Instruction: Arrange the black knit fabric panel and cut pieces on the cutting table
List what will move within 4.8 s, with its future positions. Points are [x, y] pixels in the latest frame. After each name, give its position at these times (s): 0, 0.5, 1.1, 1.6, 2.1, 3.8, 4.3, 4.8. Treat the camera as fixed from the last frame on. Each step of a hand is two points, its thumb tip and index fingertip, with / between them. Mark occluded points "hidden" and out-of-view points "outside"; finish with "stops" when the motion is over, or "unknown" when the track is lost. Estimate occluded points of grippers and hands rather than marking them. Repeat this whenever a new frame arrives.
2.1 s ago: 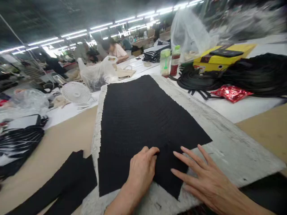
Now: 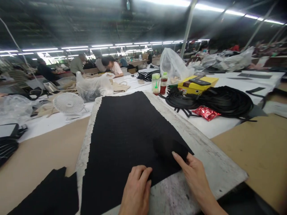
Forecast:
black curved fabric piece with notched edge: [139, 176] [138, 175] [138, 175] [139, 176] [139, 176] outside [94, 207] [99, 203]
left hand: [149, 181]/[154, 172] [146, 184]/[154, 173] [146, 184]/[153, 172] [148, 181]/[153, 173] [143, 172]/[143, 165] outside outside/[31, 210] outside/[31, 213]
right hand: [174, 151]/[171, 145] [177, 149]/[176, 151] [178, 150]/[176, 152] [171, 156]/[171, 159] [155, 192]/[140, 184] outside [142, 184]/[145, 182] [144, 176]/[149, 175]

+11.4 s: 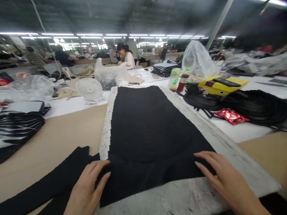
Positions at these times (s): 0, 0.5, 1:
black curved fabric piece with notched edge: [150, 175] [161, 174] [162, 171]
right hand: [198, 164]/[195, 156] [207, 151]/[206, 143] [204, 151]/[204, 148]

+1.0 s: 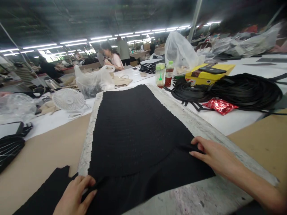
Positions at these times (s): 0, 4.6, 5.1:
black curved fabric piece with notched edge: [148, 182] [148, 176] [146, 178]
left hand: [96, 188]/[95, 187] [91, 175]/[90, 170] [95, 174]/[89, 169]

